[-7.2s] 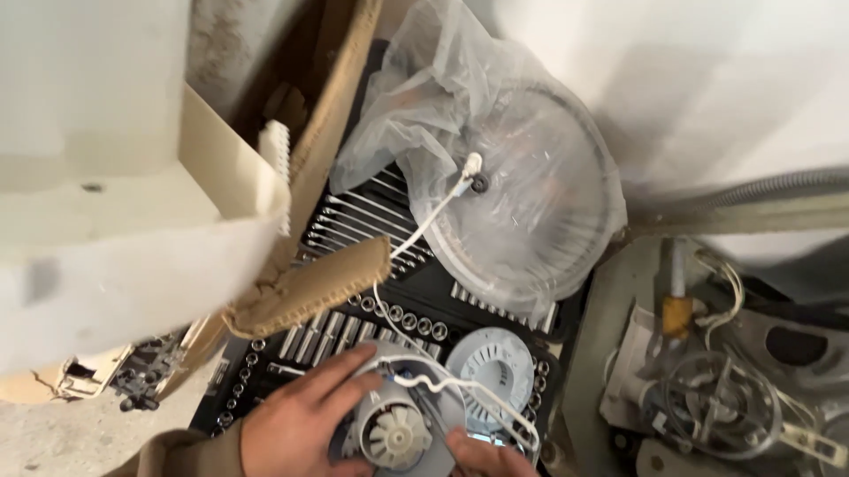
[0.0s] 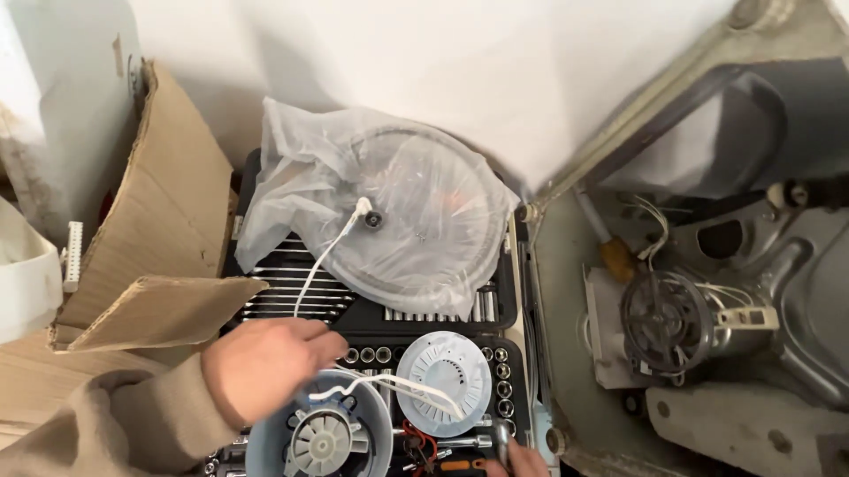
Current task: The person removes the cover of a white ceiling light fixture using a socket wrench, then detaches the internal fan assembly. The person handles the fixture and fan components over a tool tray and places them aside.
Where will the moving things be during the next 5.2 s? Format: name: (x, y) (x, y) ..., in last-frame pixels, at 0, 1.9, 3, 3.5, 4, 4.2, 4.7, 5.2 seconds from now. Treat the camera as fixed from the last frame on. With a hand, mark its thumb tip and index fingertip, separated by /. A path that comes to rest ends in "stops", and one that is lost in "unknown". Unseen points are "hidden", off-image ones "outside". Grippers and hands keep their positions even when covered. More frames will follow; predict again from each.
metal socket wrench with extension: (501, 448) (461, 397) (470, 403) (462, 404) (469, 413) (468, 418) (475, 423) (476, 430)
left hand: (320, 377)/(338, 364) outside/(333, 466) (354, 417)/(361, 401) (393, 380)/(385, 363) (399, 379)/(393, 369) (407, 351)/(398, 342) (427, 282)/(434, 273) (442, 354)/(450, 360)
right hand: (494, 475)/(508, 446) (459, 410)/(470, 385) (469, 415)/(482, 391) (457, 412)/(472, 387) (461, 425)/(471, 402) (462, 425)/(470, 405) (464, 438)/(471, 418) (472, 448)/(481, 425)

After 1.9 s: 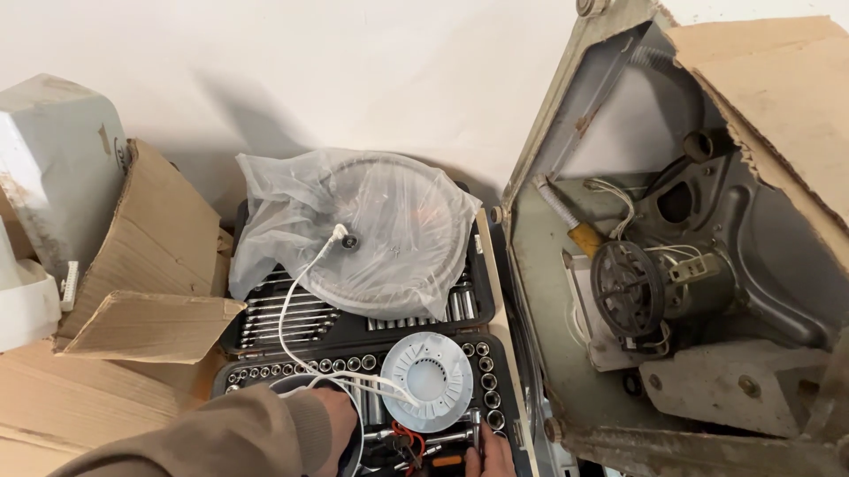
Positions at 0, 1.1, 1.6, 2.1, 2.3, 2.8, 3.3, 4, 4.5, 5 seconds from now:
metal socket wrench with extension: (476, 435) (489, 441) (499, 447) (504, 457) (509, 463) (513, 468) (509, 474) hidden hidden (326, 389)
round pale housing with fan motor: (318, 424) (318, 424) (318, 424) (318, 424) (318, 424) (318, 424) (318, 424) (318, 424) (332, 414) (323, 414)
left hand: outside (326, 443)/(332, 429) (346, 404)/(336, 389) (347, 402)/(342, 393) (357, 377)/(351, 370) (401, 317)/(408, 308) (429, 386)/(439, 392) (372, 361)/(383, 347) (313, 465)/(297, 400) (300, 470)/(282, 379)
right hand: (475, 449)/(486, 422) (489, 454)/(500, 428) (495, 457)/(508, 429) (496, 469)/(507, 444) (503, 472)/(512, 449) outside/(510, 463) outside/(515, 468) unknown

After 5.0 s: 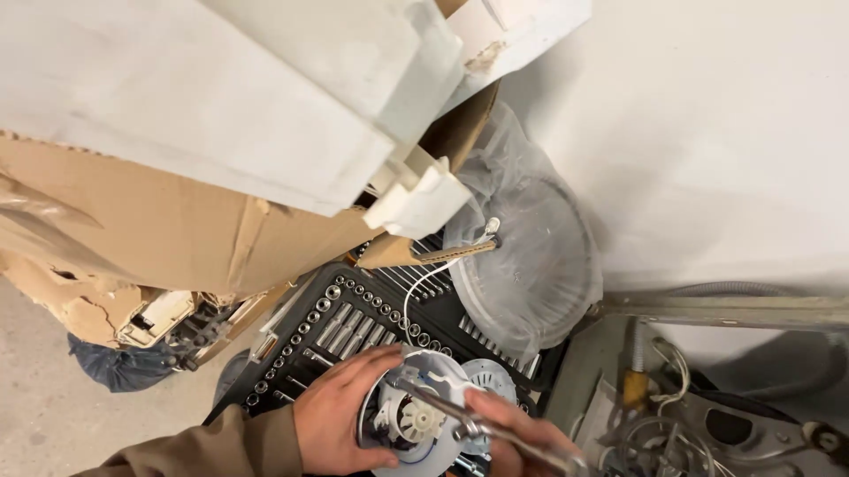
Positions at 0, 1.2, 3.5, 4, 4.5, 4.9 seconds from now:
metal socket wrench with extension: (475, 424) (461, 407) hidden hidden hidden (465, 450)
round pale housing with fan motor: (418, 415) (415, 411) (389, 379) (351, 328) (370, 340) (393, 350)
left hand: (389, 466)/(400, 358) (389, 465)/(405, 374) (362, 363)/(364, 359) (361, 282)/(374, 268) (334, 323)/(336, 309) (352, 331)/(352, 323)
right hand: (503, 460)/(502, 456) (472, 418)/(505, 409) unknown

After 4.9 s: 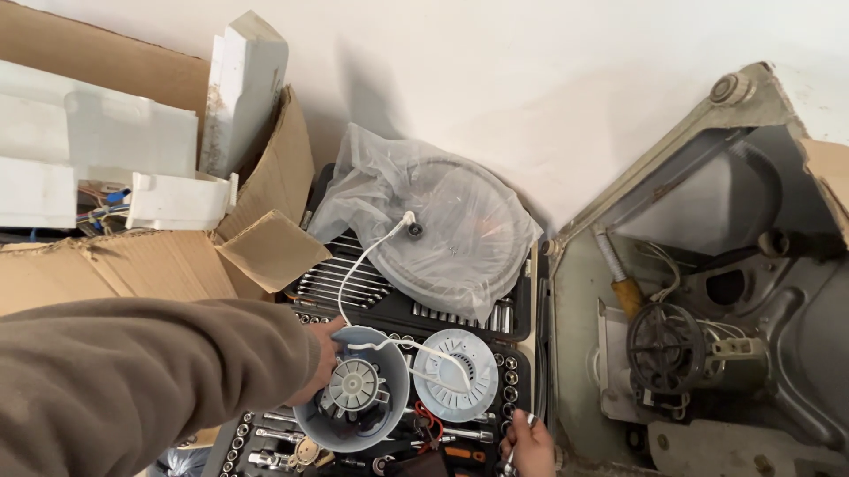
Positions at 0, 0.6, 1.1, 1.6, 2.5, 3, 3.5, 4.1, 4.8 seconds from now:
metal socket wrench with extension: (515, 453) (493, 448) (489, 451) (491, 458) hidden hidden hidden hidden (451, 430)
round pale housing with fan motor: (352, 387) (359, 391) (362, 393) (362, 402) (305, 392) (285, 382) (342, 372) (372, 374) (333, 374)
left hand: (307, 387)/(312, 379) (309, 392)/(307, 387) (312, 398)/(305, 389) (307, 404)/(303, 397) (299, 459)/(266, 363) (291, 442)/(259, 351) (349, 434)/(312, 345) (371, 427)/(342, 349) (316, 432)/(301, 327)
right hand: (518, 412)/(515, 421) (498, 414)/(499, 417) (491, 432)/(500, 425) (487, 442)/(502, 432) (286, 388)/(282, 377) (341, 414)/(348, 401) (411, 436)/(413, 425) (370, 370)/(375, 368) (470, 350)/(477, 345)

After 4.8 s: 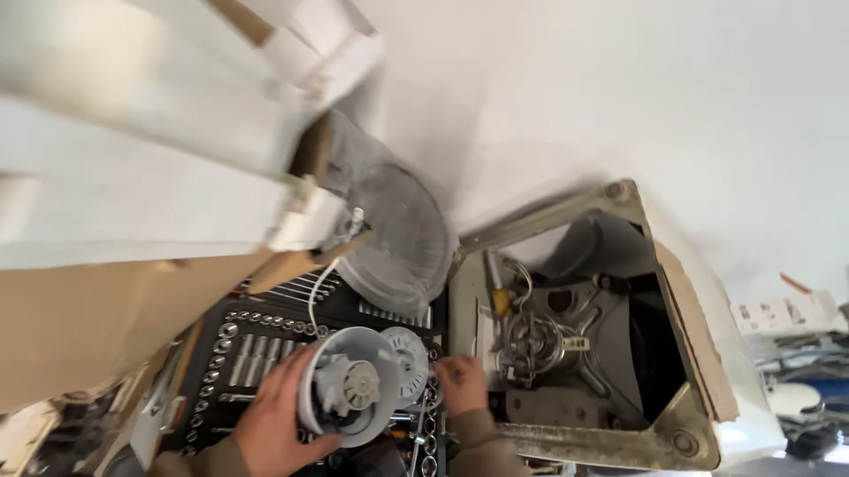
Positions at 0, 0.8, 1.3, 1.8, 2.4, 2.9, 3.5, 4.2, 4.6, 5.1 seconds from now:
metal socket wrench with extension: (419, 435) (427, 473) hidden hidden (461, 435) (458, 435) (455, 442) (426, 419) (435, 417) (447, 416)
round pale housing with fan motor: (350, 387) (365, 404) (395, 389) (400, 393) (400, 391) (400, 391) (403, 392) (410, 382) stops
left hand: (334, 444)/(314, 343) (329, 458)/(316, 360) (369, 465)/(389, 395) (382, 463)/(397, 396) (385, 459)/(398, 394) (386, 459)/(399, 395) (393, 469)/(405, 395) (414, 450)/(401, 417) (405, 433)/(411, 410) (410, 434)/(425, 408)
right hand: (435, 364)/(439, 359) (427, 443)/(440, 430) unknown

